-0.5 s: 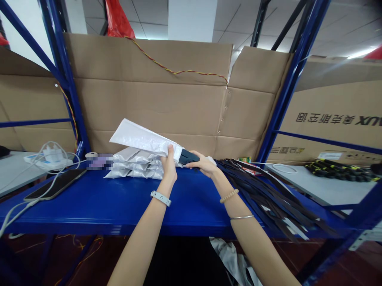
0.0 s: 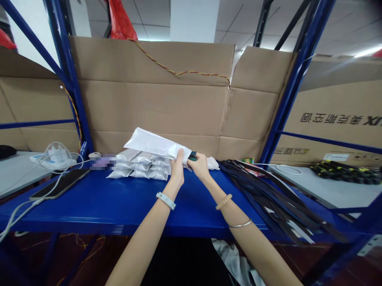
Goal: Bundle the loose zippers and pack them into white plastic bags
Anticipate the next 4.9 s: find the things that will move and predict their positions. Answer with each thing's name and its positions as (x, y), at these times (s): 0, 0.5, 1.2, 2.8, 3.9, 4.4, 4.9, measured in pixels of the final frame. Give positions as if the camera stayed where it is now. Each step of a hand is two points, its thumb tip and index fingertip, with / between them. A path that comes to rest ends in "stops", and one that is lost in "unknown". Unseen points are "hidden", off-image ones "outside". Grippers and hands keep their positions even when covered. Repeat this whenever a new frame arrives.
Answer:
white plastic bag: (158, 145) (150, 151) (159, 149) (134, 146) (146, 151) stops
folded dark teal zipper bundle: (193, 156) (185, 150) (186, 154) hidden hidden hidden hidden
bunch of dark navy zippers: hidden hidden hidden hidden hidden (266, 172) (247, 173)
left hand: (182, 150)/(180, 149) (177, 148)/(176, 146) (180, 149)/(173, 145) (140, 152)/(132, 139) (169, 188)/(172, 184) (176, 200)/(180, 197) (177, 201)/(180, 200)
right hand: (185, 160)/(185, 159) (186, 157)/(186, 153) (192, 151)/(194, 150) (147, 149)/(137, 141) unknown

